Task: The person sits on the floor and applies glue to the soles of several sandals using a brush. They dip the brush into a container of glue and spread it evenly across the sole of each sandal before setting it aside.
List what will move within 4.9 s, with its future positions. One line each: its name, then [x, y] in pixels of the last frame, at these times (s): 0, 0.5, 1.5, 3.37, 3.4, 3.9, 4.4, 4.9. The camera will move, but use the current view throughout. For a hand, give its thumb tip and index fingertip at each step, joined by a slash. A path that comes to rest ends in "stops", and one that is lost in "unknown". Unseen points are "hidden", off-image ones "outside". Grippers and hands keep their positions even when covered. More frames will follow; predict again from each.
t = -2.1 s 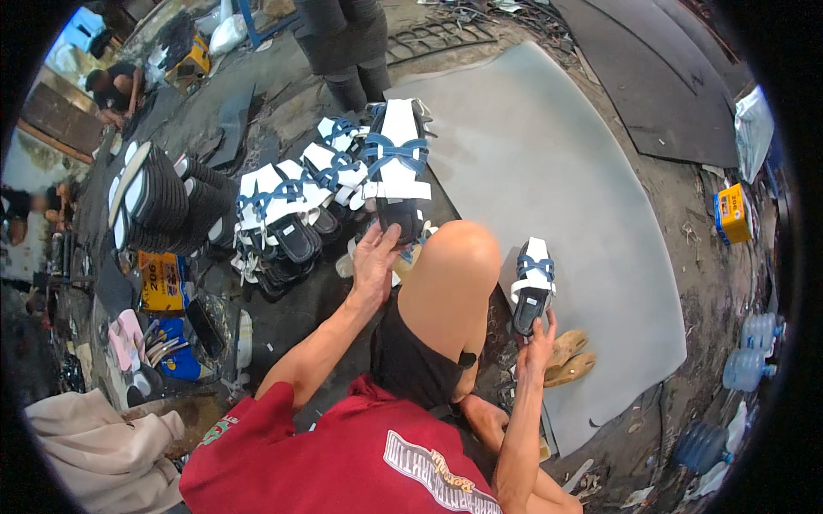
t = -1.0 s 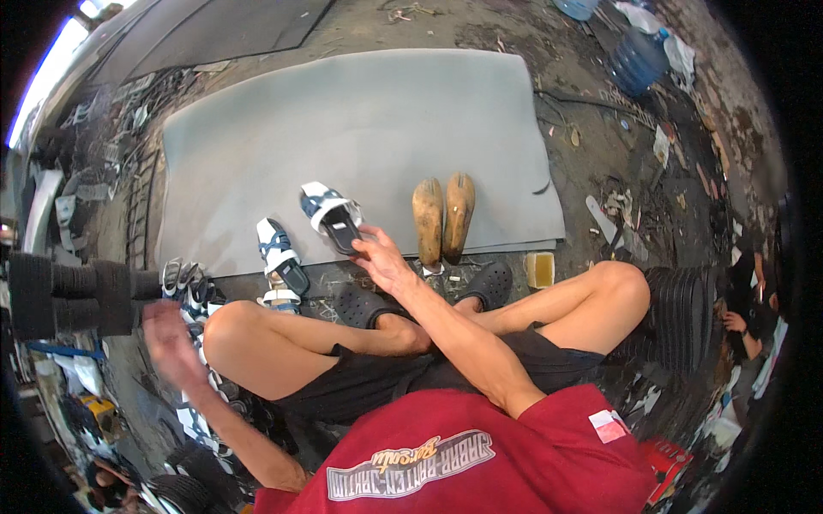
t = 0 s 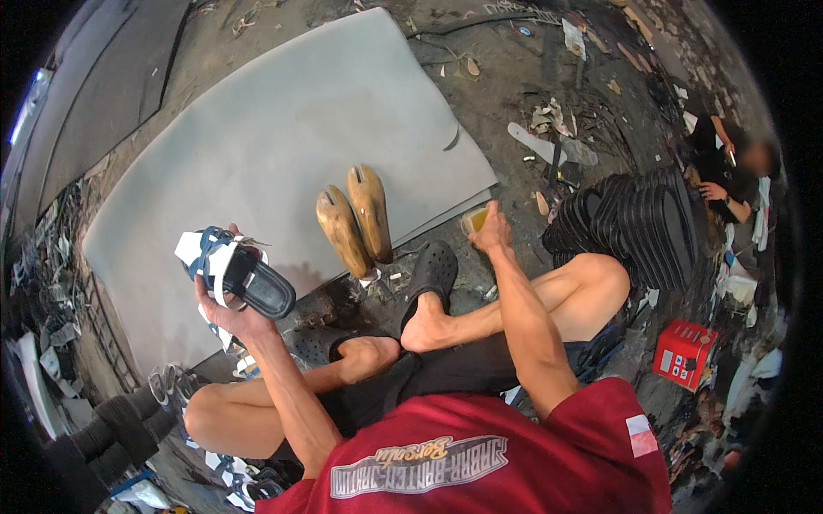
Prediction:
white and blue strapped sandal with tan underside: [235, 270] [240, 278] [208, 288] [269, 274] [269, 274] [340, 235] [309, 306] [285, 308]
small plastic glue container: [477, 221] [442, 182] [428, 184] stops
wooden shoe last: [370, 212] [370, 212] [333, 249] [299, 293] [298, 292] [311, 317] [320, 336] [286, 336]
left hand: [197, 279]/[210, 236] [204, 282]/[221, 242] [169, 305]/[188, 249] [258, 265]/[285, 246] [259, 266]/[286, 247] [268, 306]/[248, 244] [282, 300]/[316, 259] [263, 295]/[293, 260]
right hand: [470, 236]/[489, 206] [436, 199]/[454, 165] [375, 287]/[357, 224] [306, 273]/[286, 253] [308, 274]/[288, 253] [387, 230]/[354, 226] [427, 337]/[427, 317] [520, 320]/[539, 309]

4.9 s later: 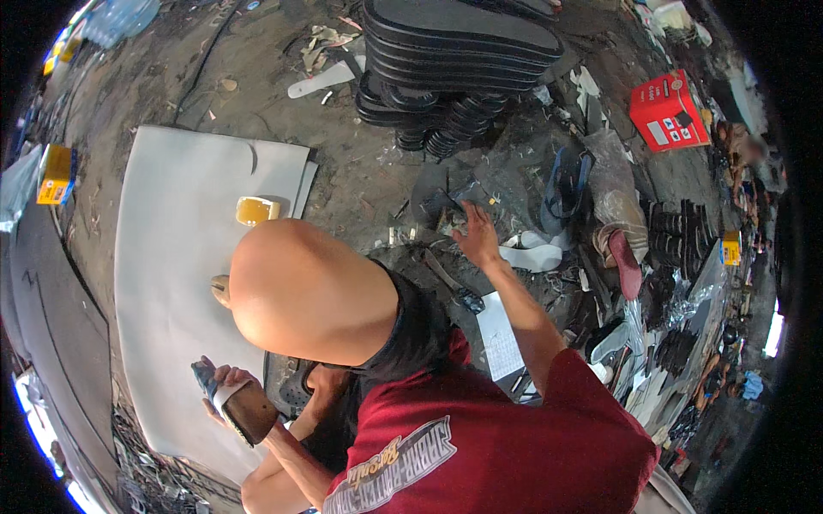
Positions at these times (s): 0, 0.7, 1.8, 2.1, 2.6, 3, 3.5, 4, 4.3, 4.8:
white and blue strapped sandal with tan underside: [225, 396] [238, 400] [313, 388] [319, 382] [281, 396] [259, 398] [238, 392] [211, 420] [206, 430] [220, 426]
glue brush with orange-tipped handle: hidden [461, 217] [507, 99] [231, 163] [243, 192] [263, 164] [224, 213] [170, 404] stops
left hand: [203, 400]/[205, 363] [217, 404]/[217, 365] [260, 400]/[286, 362] [272, 398]/[300, 357] [250, 422]/[259, 382] [230, 424]/[238, 382] [203, 421]/[210, 375] [186, 453]/[181, 385] [191, 460]/[174, 398] [202, 464]/[191, 397]
right hand: [456, 228]/[465, 203] [453, 240]/[447, 208] [529, 84]/[455, 43] [221, 183]/[239, 182] [240, 204]/[254, 193] [256, 189]/[275, 180] [212, 211]/[225, 221] [178, 431]/[162, 410] [177, 431]/[160, 411] [183, 433]/[172, 412]

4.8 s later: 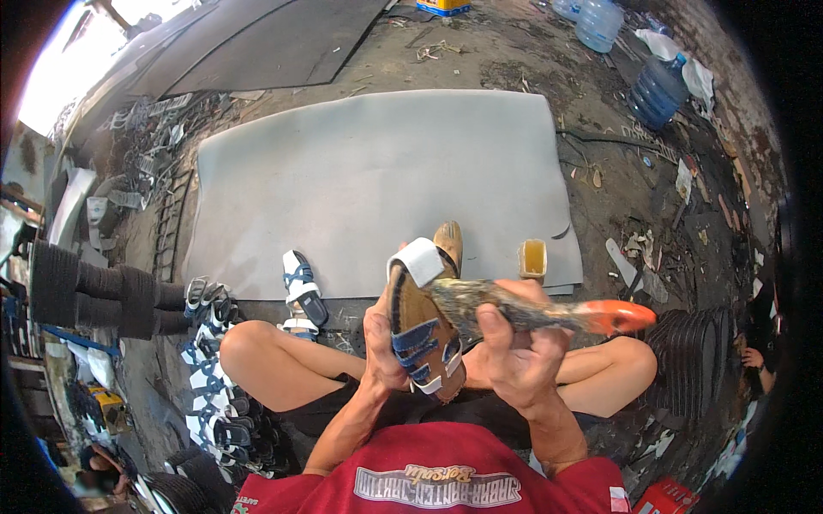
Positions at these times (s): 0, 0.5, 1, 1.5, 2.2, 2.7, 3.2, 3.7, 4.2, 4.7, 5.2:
white and blue strapped sandal with tan underside: [423, 321] [424, 328] [412, 328] [411, 330] [415, 348] [401, 340] [409, 346] [401, 336] [408, 324] [412, 305] [439, 318]
glue brush with orange-tipped handle: [538, 310] [541, 292] [554, 294] [520, 305] [472, 302] [493, 290] [468, 267] [563, 234] [563, 242] [564, 259] [515, 261]
left hand: [371, 311]/[407, 258] [367, 326]/[408, 270] [346, 317]/[398, 286] [352, 316]/[409, 284] [381, 286]/[430, 297] [361, 278]/[416, 283] [379, 283]/[430, 293] [377, 284]/[431, 306] [355, 299]/[394, 285] [374, 282]/[428, 285] [406, 284]/[443, 285]
right hand: [477, 314]/[488, 291] [482, 278]/[495, 263] [484, 284]/[499, 268] [457, 297]/[469, 279] [426, 322]/[423, 296] [461, 310]/[460, 288] [442, 298]/[442, 278] [550, 237]/[558, 247] [550, 241]/[556, 251] [556, 253]/[548, 259] [469, 276]/[475, 258]

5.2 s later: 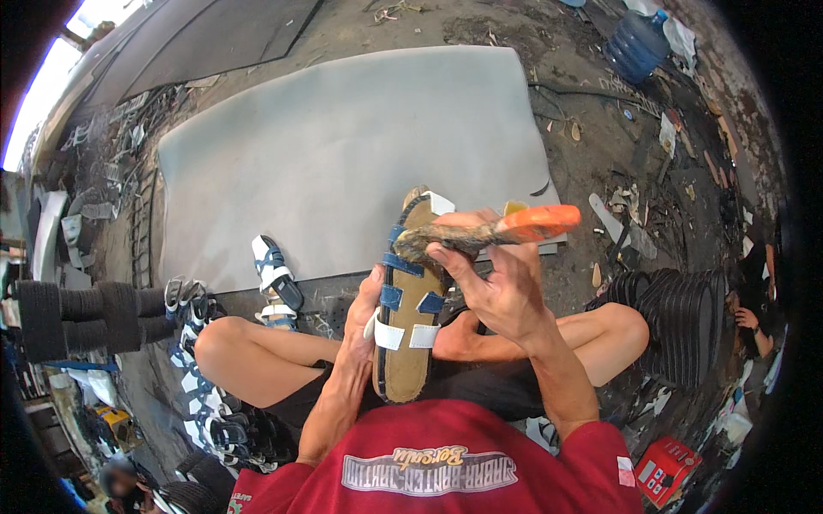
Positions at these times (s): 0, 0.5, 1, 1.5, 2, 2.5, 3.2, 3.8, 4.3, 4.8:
white and blue strapped sandal with tan underside: [410, 298] [399, 285] [402, 295] [399, 295] [369, 302] [361, 306] [362, 323] [346, 280] [358, 286] [338, 275]
glue brush with orange-tipped handle: [486, 234] [504, 241] [488, 246] [531, 240] [465, 273] [508, 214] [478, 255] [415, 255] [395, 271] [432, 295]
left hand: [370, 266]/[412, 261] [362, 258]/[397, 244] [367, 269]/[403, 245] [361, 281]/[396, 251] [323, 282]/[376, 266] [332, 298]/[370, 281] [312, 300]/[359, 284] [291, 260]/[336, 242] [310, 263]/[351, 246] [288, 254]/[331, 238]
right hand: [434, 255]/[439, 234] [451, 257]/[455, 233] [436, 260]/[439, 233] [453, 263]/[458, 235] [420, 280]/[412, 252] [457, 239]/[448, 212] [421, 282]/[407, 258] [370, 296]/[363, 270] [357, 296]/[339, 275] [371, 338]/[352, 305]

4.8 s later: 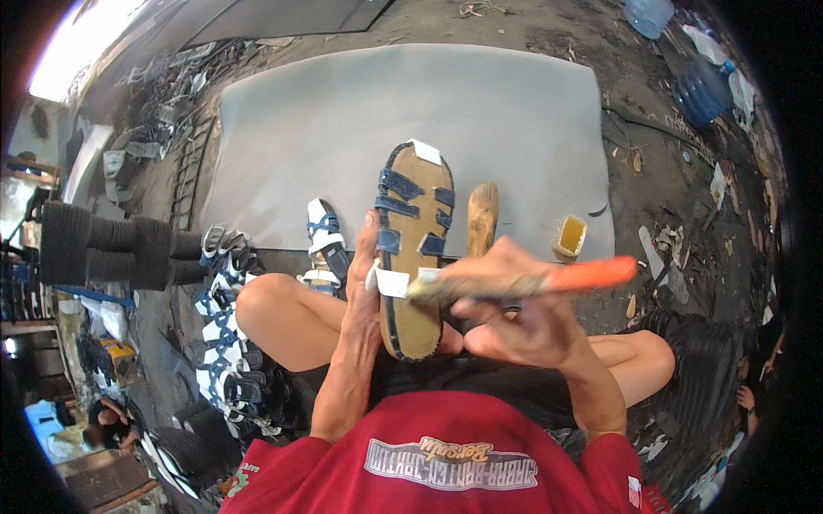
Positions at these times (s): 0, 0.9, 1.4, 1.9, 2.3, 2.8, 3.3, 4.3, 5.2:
white and blue strapped sandal with tan underside: [413, 249] [411, 263] [384, 258] [405, 276] [388, 276] [395, 261] [385, 255] [396, 242] [358, 226]
glue brush with orange-tipped handle: [521, 283] [552, 235] [515, 249] [503, 230] [527, 222] [527, 240] [486, 295] [478, 265] [537, 290]
left hand: [367, 219]/[411, 212] [360, 239]/[418, 233] [340, 245]/[403, 232] [359, 262]/[412, 249] [342, 262]/[406, 252] [341, 236]/[395, 224] [336, 224]/[391, 213] [350, 212]/[396, 206] [312, 217]/[365, 193]
right hand: [451, 315]/[442, 278] [481, 257]/[474, 226] [494, 259]/[484, 232] [475, 237]/[467, 209] [496, 245]/[490, 218] [461, 280]/[449, 243] [438, 313]/[425, 277] [429, 312]/[409, 281] [481, 330]/[475, 292]

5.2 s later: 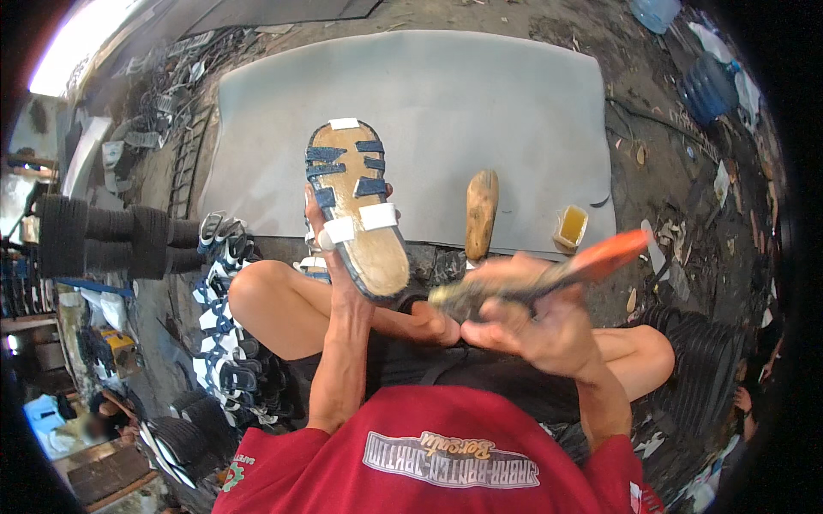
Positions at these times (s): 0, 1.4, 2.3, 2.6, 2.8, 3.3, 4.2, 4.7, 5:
white and blue strapped sandal with tan underside: [355, 208] [439, 232] [474, 220] [473, 197] [480, 181] [465, 193] [450, 208] [455, 216] [457, 216]
wooden shoe last: hidden hidden [473, 271] [482, 243] [495, 228] [468, 256] hidden hidden hidden
glue brush with orange-tipped handle: [538, 279] [614, 227] [585, 251] [601, 246] [601, 246] [601, 246] [599, 255] [594, 213] [610, 230]
left hand: [308, 199]/[363, 175] [371, 201]/[453, 184] [455, 202]/[464, 192] [449, 172]/[466, 169] [450, 161]/[466, 153] [418, 173]/[459, 167] [415, 196]/[446, 189] [417, 197]/[459, 196] [419, 195]/[462, 196]
right hand: [478, 318]/[473, 278] [630, 225]/[622, 232] [596, 256]/[595, 266] [558, 236]/[563, 215] [498, 269]/[507, 222] [608, 256]/[595, 255] [598, 249]/[588, 246] [581, 222]/[588, 226] [594, 237]/[599, 244]

